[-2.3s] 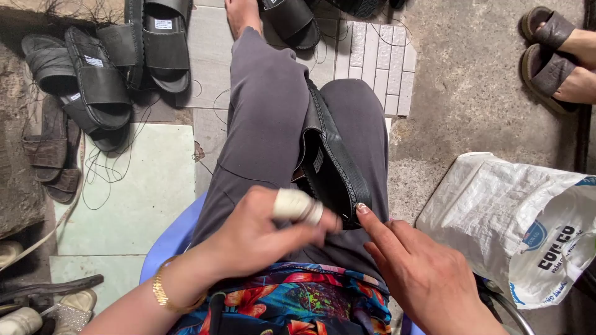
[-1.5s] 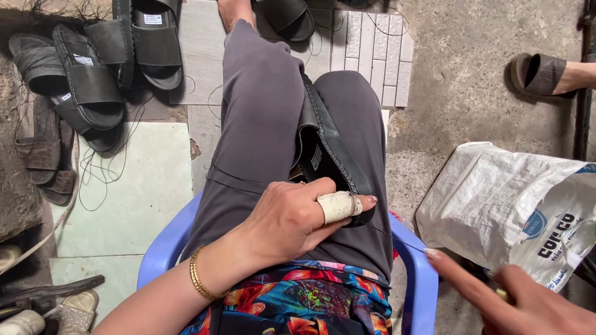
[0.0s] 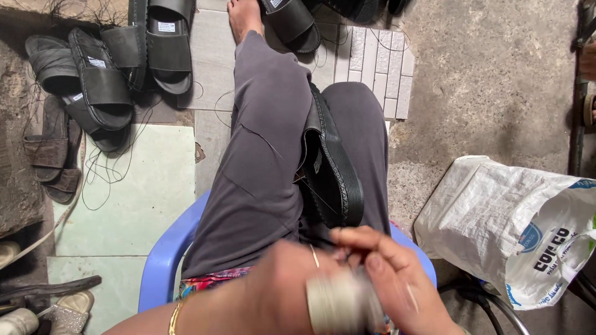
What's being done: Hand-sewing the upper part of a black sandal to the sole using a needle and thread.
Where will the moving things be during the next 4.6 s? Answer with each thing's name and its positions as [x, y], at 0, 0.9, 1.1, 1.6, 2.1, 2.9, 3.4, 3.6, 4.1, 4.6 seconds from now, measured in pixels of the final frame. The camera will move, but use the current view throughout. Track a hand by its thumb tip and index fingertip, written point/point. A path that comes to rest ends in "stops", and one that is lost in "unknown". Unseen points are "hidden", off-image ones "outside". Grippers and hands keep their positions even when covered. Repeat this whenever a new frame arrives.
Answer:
black slide sandal: [331, 156] [331, 156] [331, 156] [331, 156] [329, 159] [323, 47] [335, 123] [343, 136] [331, 149] [333, 145]
sewing awl with brass handle: hidden [413, 231] [432, 249] [484, 249] [360, 164] [375, 94] [384, 181] [387, 188] [371, 189] [361, 233]
black sewing thread: [275, 154] [288, 159] [287, 153] [309, 155] [276, 196] hidden hidden hidden [246, 218] [226, 222]
left hand: [345, 291]/[341, 301] [237, 59]/[261, 57] [188, 31]/[208, 41] [333, 236]/[317, 225] [143, 215]/[130, 190] unknown
right hand: [369, 257]/[335, 235] [388, 223]/[385, 235] [432, 235]/[429, 262] [458, 228]/[432, 224] [333, 180]/[344, 135] [350, 93]/[354, 60] [357, 175]/[363, 142] [361, 184]/[363, 154] [343, 189]/[345, 157] [395, 271]/[372, 233]

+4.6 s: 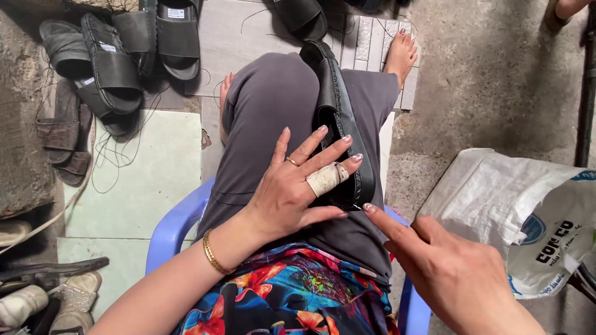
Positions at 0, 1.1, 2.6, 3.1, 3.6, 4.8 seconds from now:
sewing awl with brass handle: [365, 210] [393, 208] [353, 204] [427, 249] [434, 301] hidden
black sewing thread: [233, 195] [233, 195] [238, 201] [236, 195] [368, 243] [305, 224]
left hand: [344, 211]/[356, 163] [349, 210]/[365, 166] [337, 227]/[345, 187] [338, 225]/[361, 190] [296, 176]/[338, 157] [246, 224]/[269, 227]
right hand: [398, 248]/[376, 210] [393, 233]/[376, 203] [371, 228]/[358, 198] [413, 268]/[384, 214] [448, 317]/[426, 259] [509, 206]/[518, 182]

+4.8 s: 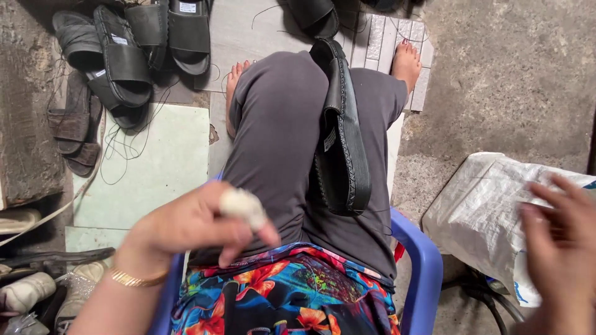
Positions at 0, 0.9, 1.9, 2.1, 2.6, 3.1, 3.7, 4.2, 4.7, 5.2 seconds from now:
sewing awl with brass handle: hidden hidden [417, 227] [373, 201] [371, 207] [360, 201] [493, 293] [407, 227] [415, 217] [423, 208]
black sewing thread: [312, 223] [408, 225] [248, 158] [248, 158] [248, 161] [267, 165] [260, 166] [327, 181] [280, 135] [366, 197]
left hand: [255, 222]/[277, 225] [368, 227]/[374, 173] [349, 224]/[330, 178] [353, 220]/[334, 177] [343, 211]/[325, 199] [344, 221]/[348, 189] [347, 197]/[372, 177] [315, 192]/[326, 151] [343, 207]/[360, 175] [253, 148]/[283, 147]
right hand: [519, 213]/[530, 189] [537, 252]/[506, 254] [413, 253]/[381, 202] [402, 241]/[380, 199] [382, 232]/[383, 214] [382, 222]/[371, 197] [480, 305]/[432, 247] [381, 215]/[377, 216] [401, 250]/[389, 211] [407, 203]/[405, 168]

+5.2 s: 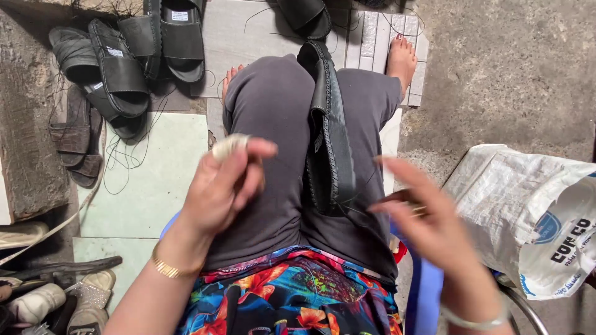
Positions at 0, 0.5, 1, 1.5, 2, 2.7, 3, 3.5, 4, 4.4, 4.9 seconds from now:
black slide sandal: [330, 127] [330, 127] [330, 127] [334, 147] [326, 147] [331, 141] [333, 140] [326, 144] [332, 142] [335, 140] [327, 146]
sewing awl with brass handle: [416, 208] [405, 234] [415, 129] [368, 198] [351, 233] [345, 234] [383, 249] [349, 234] [360, 245] [392, 255] [397, 298]
black sewing thread: [359, 200] [273, 164] [241, 174] [266, 203] [288, 223] [232, 202] [232, 202] [232, 202] [324, 235] [255, 203] [352, 266]
left hand: [239, 158]/[270, 155] [183, 56]/[209, 72] [121, 144]/[121, 143] [314, 262]/[306, 245] [240, 207]/[223, 186] [328, 251]/[307, 212] [332, 249]/[316, 208] [332, 260]/[311, 210] [315, 235]/[323, 224] [321, 246]/[335, 215] [302, 218]/[334, 203]
right hand: [400, 204]/[396, 168] [395, 210]/[392, 246] [380, 122]/[383, 109] [342, 195]/[356, 143] [382, 270]/[363, 226] [374, 277]/[356, 232] [376, 275]/[358, 232] [364, 258]/[355, 234] [358, 251]/[353, 223] [377, 270]/[357, 225] [414, 314]/[387, 269]

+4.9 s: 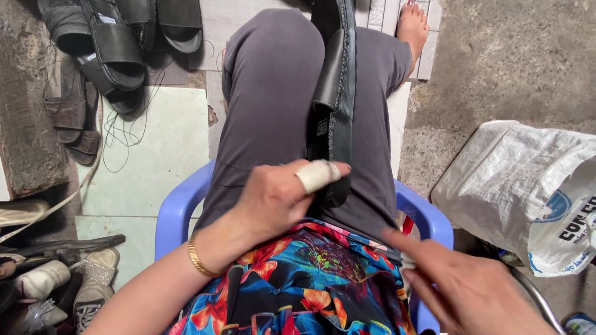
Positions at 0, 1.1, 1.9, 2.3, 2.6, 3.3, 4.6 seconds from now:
sewing awl with brass handle: [406, 264] hidden [410, 223] [471, 191] [357, 198] [406, 209] [346, 190]
black sewing thread: [359, 233] [375, 188] [277, 140] [266, 118] [244, 160] [242, 151] [253, 158]
left hand: [306, 182]/[341, 163] [302, 212]/[296, 193] outside/[216, 3] [329, 213]/[309, 207] [115, 128]/[99, 130] [345, 216]/[324, 179] [330, 209]/[331, 182]
right hand: [423, 280]/[396, 235] [441, 219]/[451, 178] [408, 215]/[411, 240] [444, 190]/[441, 179] [397, 234]/[369, 193] [407, 231]/[371, 187] [370, 210]/[357, 183]

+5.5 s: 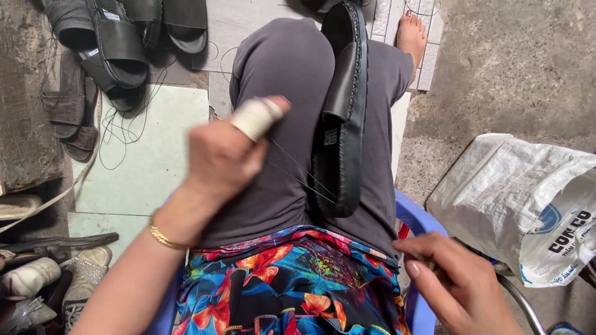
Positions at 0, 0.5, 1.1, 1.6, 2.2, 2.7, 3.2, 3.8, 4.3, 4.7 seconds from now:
black slide sandal: [342, 110] [342, 110] [342, 110] [342, 110] [342, 110] [350, 114] [356, 119] [350, 117] [353, 114] [354, 111]
sewing awl with brass handle: [430, 266] [383, 221] [543, 203] [425, 223] [523, 239] [367, 136] [380, 155] [344, 211] [391, 227] [351, 206]
black sewing thread: [303, 179] [285, 152] [370, 202] [374, 207] [390, 209] [265, 178] [277, 194] hidden hidden hidden
left hand: [265, 134]/[284, 104] [331, 224]/[351, 195] [243, 252]/[241, 253] [174, 21]/[193, 32] [292, 128]/[322, 103] [34, 96]/[33, 95] [204, 194]/[205, 187] [327, 236]/[303, 197] [330, 231]/[319, 186] [338, 228]/[323, 182]
right hand: [411, 266]/[396, 246] [369, 221]/[357, 217] [506, 190]/[523, 171] [448, 217]/[432, 234] [491, 227]/[474, 243] [337, 136]/[375, 67] [351, 153]/[384, 97] [374, 246]/[352, 203] [381, 250]/[357, 206] [360, 233]/[366, 224]

